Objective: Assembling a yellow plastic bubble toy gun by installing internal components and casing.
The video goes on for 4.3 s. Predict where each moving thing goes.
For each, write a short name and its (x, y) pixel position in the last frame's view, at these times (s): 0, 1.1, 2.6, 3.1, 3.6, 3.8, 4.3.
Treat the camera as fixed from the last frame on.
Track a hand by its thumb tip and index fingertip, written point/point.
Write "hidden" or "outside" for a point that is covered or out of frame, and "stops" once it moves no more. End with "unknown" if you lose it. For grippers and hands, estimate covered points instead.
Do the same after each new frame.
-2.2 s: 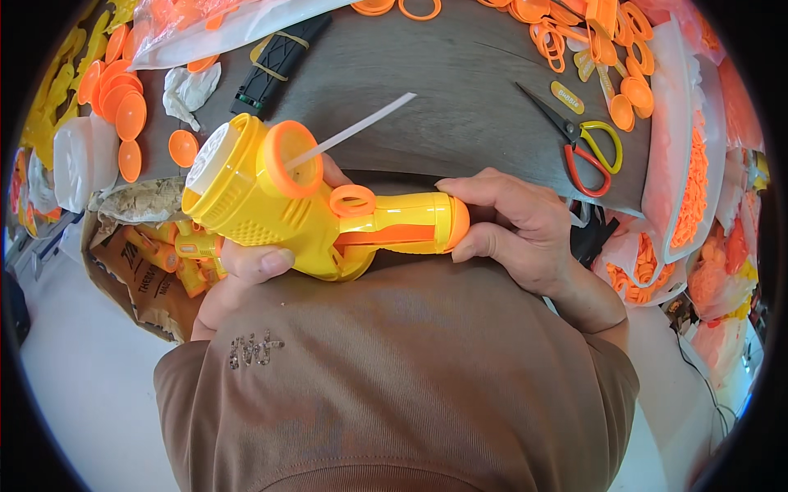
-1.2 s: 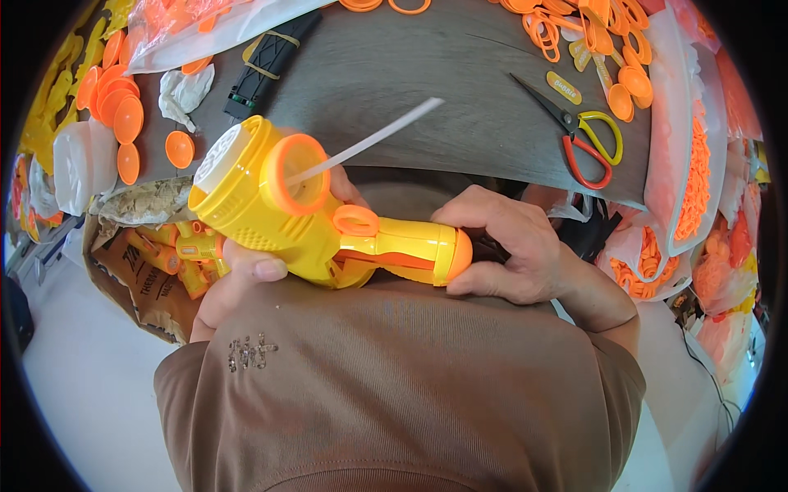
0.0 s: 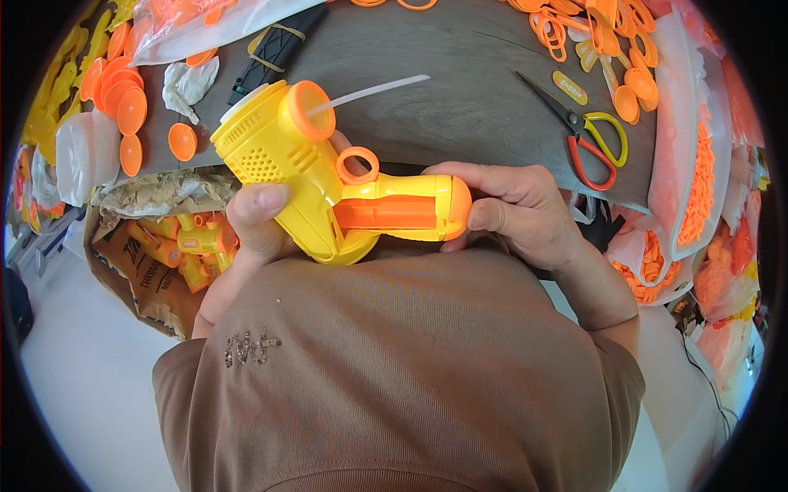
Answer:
yellow bubble toy gun: (318, 184) (289, 95) (375, 152) (374, 145) (368, 142) (376, 142) (367, 166)
wide orange nozzle ring: hidden hidden hidden hidden (645, 20) (666, 39) (448, 82)
left hand: (270, 189)/(317, 108) (249, 90)/(295, 25) (361, 189)/(371, 71) (356, 182)/(370, 66) (347, 179)/(366, 64) (354, 184)/(376, 66) (364, 205)/(386, 108)
right hand: (462, 214)/(429, 178) (462, 99)/(421, 69) (631, 44)/(636, 45) (633, 39)/(638, 37) (636, 37)/(643, 39) (681, 46)/(672, 47) (457, 36)/(456, 12)

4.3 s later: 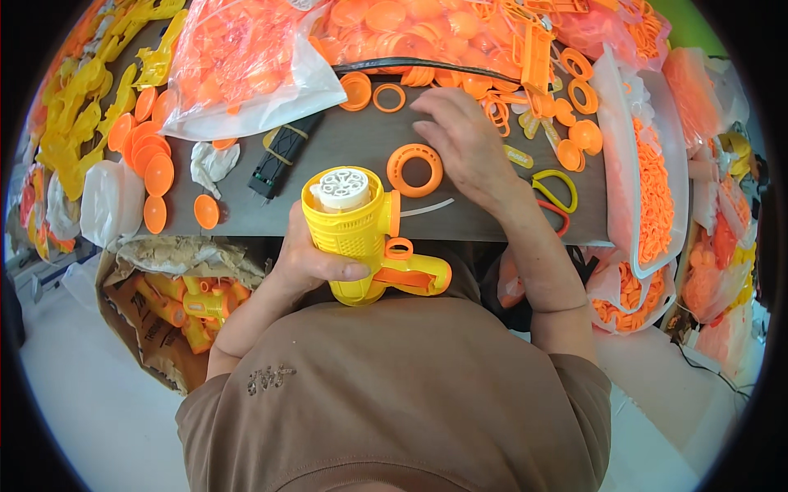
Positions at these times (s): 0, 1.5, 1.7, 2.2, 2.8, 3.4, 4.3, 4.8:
yellow bubble toy gun: (357, 240) (376, 258) (381, 264) (371, 257) (380, 255) (402, 180) (372, 193) (370, 202)
wide orange nozzle ring: (415, 170) (374, 213) (382, 223) (371, 209) (386, 211) (477, 134) (466, 173) (457, 186)
left hand: (356, 268)/(369, 195) (397, 286)/(409, 203) (397, 294)/(412, 216) (388, 280)/(377, 176) (397, 276)/(389, 183) (382, 236)/(384, 138) (328, 200)/(320, 154) (338, 220)/(324, 170)
right hand: (419, 132)/(418, 111) (425, 249)/(359, 202) (425, 242)/(363, 212) (396, 267)/(378, 210) (398, 249)/(402, 210) (476, 138)/(453, 97) (461, 177)/(447, 135) (443, 209)/(443, 150)

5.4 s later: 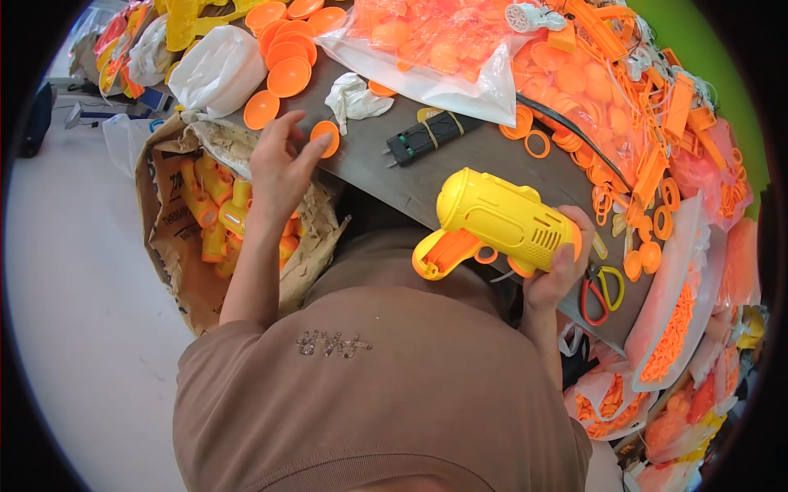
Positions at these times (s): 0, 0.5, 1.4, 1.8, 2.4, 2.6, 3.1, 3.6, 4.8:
yellow bubble toy gun: (502, 225) (509, 231) (527, 244) (526, 259) (531, 263) (532, 262) (535, 261) (536, 259) (510, 248)
wide orange nozzle ring: (574, 244) (577, 258) (585, 271) (580, 282) (578, 288) (579, 287) (585, 288) (589, 286) (578, 264)
small orange oval cap: (324, 139) (439, 152) (566, 170) stops
clear zip bag of orange parts: (428, 52) (428, 52) (428, 52) (428, 52) (428, 52) (428, 52) (462, 20) (430, 27) (437, 40)
left hand: (322, 138)/(305, 122) (437, 148)/(445, 131) (539, 154)/(546, 145) (577, 201)/(590, 194) (566, 165)/(587, 152) (568, 164)/(587, 152) (464, 93)/(466, 84) (414, 49)/(438, 24) (428, 136)/(442, 115)
right hand: (570, 245)/(567, 208) (567, 259)/(570, 223) (576, 272)/(580, 240) (571, 286)/(574, 249) (564, 292)/(574, 257) (565, 291)/(574, 255) (573, 294)/(578, 258) (580, 290)/(583, 256) (567, 271)/(568, 229)

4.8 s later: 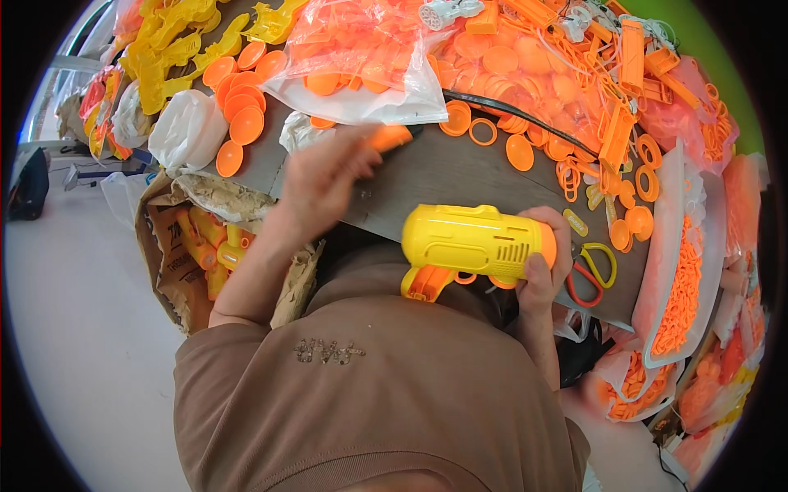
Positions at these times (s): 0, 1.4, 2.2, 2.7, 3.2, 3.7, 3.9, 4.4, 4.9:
yellow bubble toy gun: (472, 244) (473, 237) (471, 231) (469, 228) (469, 229) (467, 229) (467, 229) (468, 228) (516, 260)
wide orange nozzle ring: (548, 246) (545, 222) (543, 218) (541, 216) (539, 215) (538, 214) (537, 215) (539, 214) (588, 251)
flat orange plastic strip: (389, 138) (431, 193) stops
clear zip bag of orange parts: (359, 59) (359, 59) (345, 73) (358, 73) (363, 76) (363, 78) (362, 75) (360, 82) (360, 82)
left hand: (364, 153)/(373, 131) (511, 128)/(525, 79) (430, 35)/(456, 22) (416, 155)/(426, 118) (411, 151)/(422, 131) (408, 148)/(418, 122) (416, 143)/(423, 126) (409, 161)/(393, 153) (438, 214)/(429, 190)
right hand: (534, 256)/(533, 213) (532, 233)/(523, 193) unknown

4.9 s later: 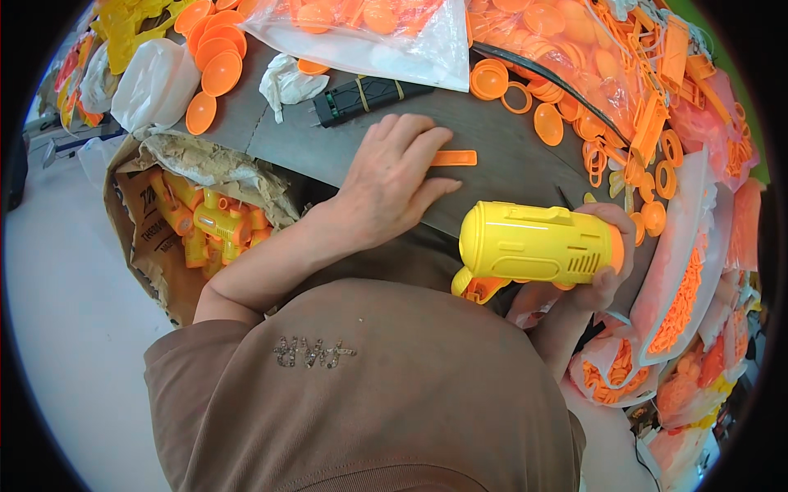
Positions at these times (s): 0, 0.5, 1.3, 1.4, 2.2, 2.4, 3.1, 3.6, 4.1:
yellow bubble toy gun: (536, 246) (503, 240) (490, 238) (491, 239) (485, 218) (484, 197) (515, 188) (467, 222) (427, 302)
wide orange nozzle ring: (614, 250) (587, 233) (558, 224) (560, 224) (585, 230) (575, 212) (595, 216) (562, 243) (513, 360)
flat orange plastic strip: (448, 157) (470, 180) (483, 206) (485, 207) (501, 173) (495, 150) (534, 146) (477, 179) (431, 287)
orange dome cap: (201, 112) (201, 112) (201, 112) (201, 112) (201, 112) (201, 112) (201, 115) (389, 198) (353, 270)
left hand: (450, 182)/(443, 154) (473, 189)/(478, 168) (460, 264)/(488, 182) (461, 261)/(491, 183) (454, 271)/(466, 152) (400, 218)/(376, 98) (195, 120)/(201, 101) (374, 158)/(417, 141) (402, 146)/(479, 209)
right hand: (606, 274)/(598, 207) (571, 252)/(565, 188) (540, 232)/(536, 187) (543, 233)/(536, 185) (576, 246)/(564, 180) (568, 223)/(554, 171) (587, 216)/(577, 174) (543, 248)/(548, 196) (467, 358)/(508, 304)

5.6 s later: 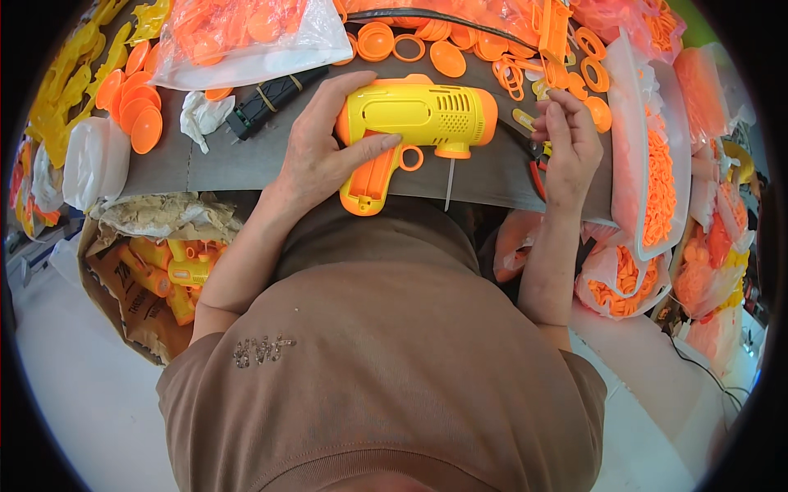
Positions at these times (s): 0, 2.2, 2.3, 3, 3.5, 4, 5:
yellow bubble toy gun: (412, 121) (403, 124) (405, 122) (413, 123) (413, 123) (413, 123) (396, 125)
orange dome cap: (342, 123) (333, 110) (335, 108) hidden hidden hidden hidden
yellow Bubble sticker: (524, 119) (524, 119) (526, 121) (522, 125) (522, 126) (465, 139) (467, 115)
left hand: (391, 144)/(370, 86) (353, 119)/(353, 83) (351, 120)/(350, 82) (377, 160)/(368, 107) (379, 159)/(374, 112) (454, 135)/(443, 133) (359, 148)/(358, 122)
right hand: (550, 107)/(544, 91) (527, 111)/(530, 95) (541, 126)/(544, 114) (537, 125)/(541, 120) (528, 125)/(536, 122) (478, 135)/(486, 85) (476, 140)/(492, 117)

